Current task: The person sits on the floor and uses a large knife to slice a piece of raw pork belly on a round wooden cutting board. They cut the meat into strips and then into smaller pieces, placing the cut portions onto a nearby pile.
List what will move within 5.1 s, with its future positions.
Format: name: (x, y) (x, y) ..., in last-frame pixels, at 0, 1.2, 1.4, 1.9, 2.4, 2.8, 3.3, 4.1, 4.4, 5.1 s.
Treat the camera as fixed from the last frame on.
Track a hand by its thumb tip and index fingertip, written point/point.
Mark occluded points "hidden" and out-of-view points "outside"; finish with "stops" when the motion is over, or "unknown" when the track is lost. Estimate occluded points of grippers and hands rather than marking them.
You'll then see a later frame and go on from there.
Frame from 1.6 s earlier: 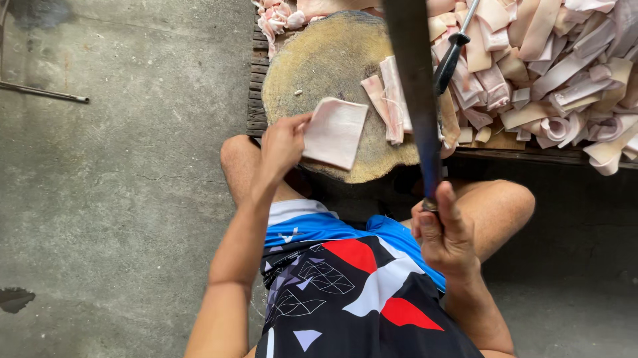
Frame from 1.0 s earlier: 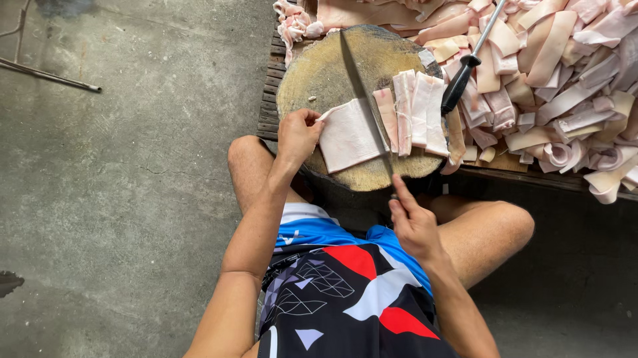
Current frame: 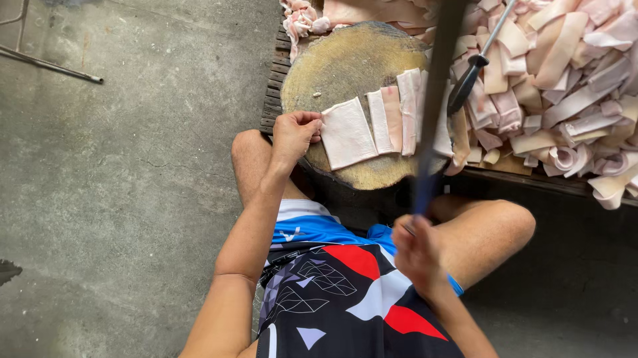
large machete-style knife: (435, 104) (448, 106) (505, 122) (523, 137) (452, 135) (450, 132) (577, 103) (471, 116) (446, 128) outside
small square piece of pork skin: (348, 133) (378, 118) hidden hidden hidden hidden hidden hidden hidden hidden
first bunch of pork skin strips: (401, 115) (418, 117) (453, 122) (429, 126) (415, 123) (424, 113) (585, 24) hidden hidden hidden
left hand: (320, 121)/(321, 116) (380, 120)/(382, 96) (419, 128)/(443, 116) (422, 162)/(433, 130) (362, 166)/(424, 136) (416, 141)/(418, 136) (547, 71)/(539, 46) (379, 29)/(378, 24) outside outside
right hand: (395, 225)/(411, 206) (430, 219)/(455, 185) (461, 224)/(498, 191) (468, 227)/(473, 214) (435, 212)/(447, 187) (435, 212)/(434, 199) (501, 209)/(503, 198) (457, 201)/(456, 193) (434, 193)/(436, 189) (481, 23)/(481, 25)

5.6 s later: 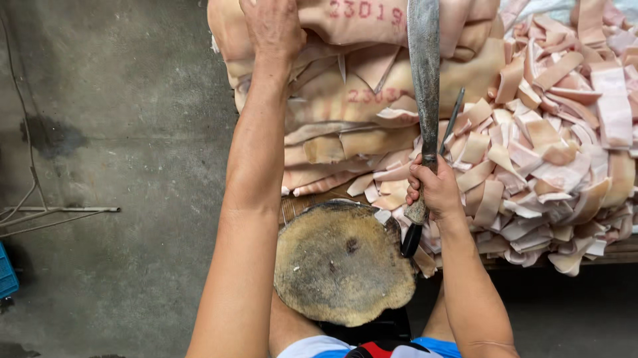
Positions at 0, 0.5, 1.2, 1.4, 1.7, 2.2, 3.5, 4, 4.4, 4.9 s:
large machete-style knife: (427, 80) (432, 141) (424, 265) (467, 274) (512, 287) (397, 280) (377, 280) (356, 306) outside (371, 290)
long slab of pork skin: (349, 20) (359, 63) (378, 352) outside outside (358, 291) (354, 300) (345, 266) (349, 263) (340, 275)
left hand: (293, 26)/outside (307, 97)/(304, 85) (369, 310)/(385, 287) outside/(443, 355) outside (266, 334)/(276, 309) (334, 338)/(328, 334) (257, 311)/(257, 293) (263, 306)/(259, 289) (256, 317)/(251, 300)
right hand: (414, 170)/(418, 166) (426, 226)/(429, 220) (435, 337)/(435, 327) (453, 342)/(452, 331) (467, 356)/(468, 347) (411, 344)/(412, 334) (390, 334)/(398, 308) (383, 348)/(383, 342) outside (399, 345)/(400, 323)

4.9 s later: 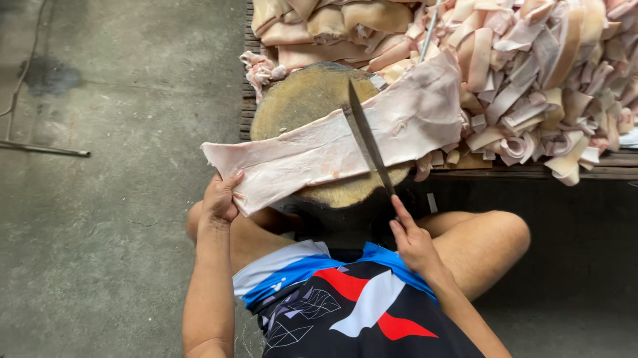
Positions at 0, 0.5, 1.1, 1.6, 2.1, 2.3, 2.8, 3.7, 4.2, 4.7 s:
large machete-style knife: (370, 144) (339, 124) (342, 134) (367, 152) (323, 127) (335, 105) (330, 133) (324, 125) (326, 135) (354, 108)
long slab of pork skin: (339, 142) (340, 136) (337, 138) (342, 138) (343, 138) (341, 132) (339, 135) (294, 152) (296, 156) (296, 183)
left hand: (241, 170)/(241, 158) (245, 169)/(245, 158) (241, 174)/(240, 162) (241, 165)/(242, 154) (252, 170)/(251, 160) (251, 168)/(251, 156) (248, 168)/(247, 157) (262, 160)/(261, 148) (263, 162)/(262, 150) (291, 203)/(289, 189)
right hand: (392, 222)/(396, 194) (360, 204)/(363, 177) (368, 213)/(368, 190) (405, 222)/(403, 194) (350, 205)/(350, 179) (366, 204)/(371, 172) (360, 213)/(360, 188) (354, 207)/(355, 180) (359, 212)/(359, 188) (373, 206)/(378, 179)

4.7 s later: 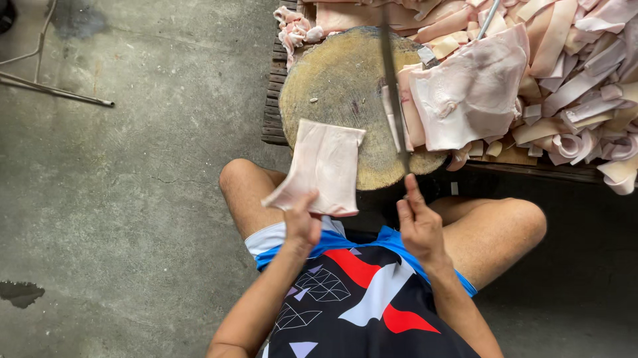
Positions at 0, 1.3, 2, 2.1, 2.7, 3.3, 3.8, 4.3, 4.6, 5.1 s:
large machete-style knife: (394, 94) (421, 92) (571, 146) (378, 109) (349, 103) (382, 106) (406, 75) (357, 88) (423, 125) (385, 89)
long slab of pork skin: (321, 169) (332, 147) (329, 138) (332, 141) (335, 135) (335, 136) (337, 134) (338, 136) (339, 135) (328, 135)
left hand: (314, 189)/(313, 174) (310, 145)/(306, 132) (303, 135)/(301, 123) (305, 135)/(302, 122) (311, 136)/(305, 113) (306, 138)/(300, 117) (318, 134)/(313, 119) (318, 135)/(315, 121) (319, 133)/(316, 118) (305, 135)/(305, 134)
right hand: (401, 202)/(410, 174) (418, 205)/(431, 175) (438, 244)/(420, 234) (401, 216)/(394, 203) (375, 199)/(380, 170) (390, 221)/(400, 202) (403, 180)/(415, 150) (388, 215)/(394, 179) (379, 217)/(383, 189) (400, 220)/(411, 182)

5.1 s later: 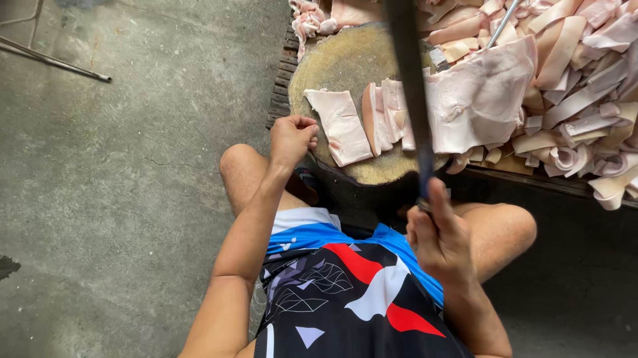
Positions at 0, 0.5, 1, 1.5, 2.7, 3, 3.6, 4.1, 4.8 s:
large machete-style knife: (413, 85) (353, 120) (362, 116) (384, 134) (525, 110) (523, 102) outside outside outside
long slab of pork skin: (340, 125) (340, 125) (329, 127) (379, 136) hidden hidden hidden hidden hidden
second bunch of pork skin strips: (390, 116) (390, 116) (390, 116) (390, 116) (409, 127) (393, 73) outside hidden hidden
left hand: (317, 125)/(316, 124) (330, 130)/(327, 128) (337, 107)/(338, 106) (381, 121)/(396, 110) (408, 127)/(419, 110) (409, 76)/(421, 51) outside (621, 95)/outside outside
right hand: (414, 215)/(430, 178) (375, 202)/(379, 174) (383, 206)/(390, 177) (402, 214)/(407, 184) (493, 202)/(512, 177) (498, 200)/(512, 174) outside outside outside

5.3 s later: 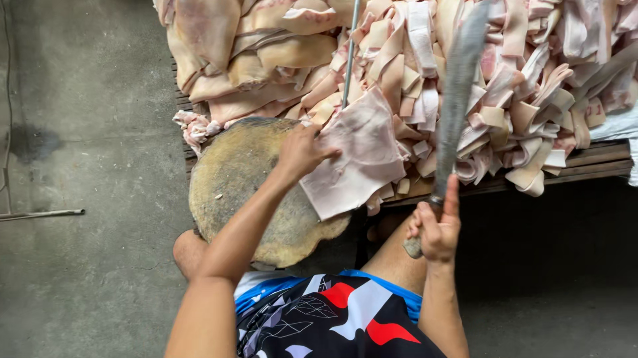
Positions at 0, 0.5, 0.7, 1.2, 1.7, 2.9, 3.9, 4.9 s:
large machete-style knife: (456, 104) (478, 145) (434, 148) (343, 168) (284, 163) (286, 167) (291, 174) (319, 180)
wide rectangular piece of pork skin: (354, 154) (368, 152) (316, 121) (281, 173) (268, 191) (260, 199) (256, 196) (272, 192)
left hand: (340, 152)/(322, 125) (377, 118)/(380, 114) (291, 141)/(299, 123) (233, 189)/(243, 177) (225, 204)/(227, 187) (228, 216)/(223, 210) (211, 204)/(206, 195) (233, 195)/(230, 183)
right hand: (423, 207)/(458, 176) (427, 238)/(468, 209) (404, 249)/(438, 217) (358, 239)/(370, 205) (328, 253)/(326, 228) (325, 245)/(324, 218) (324, 251)/(322, 226) (313, 256)/(309, 232)

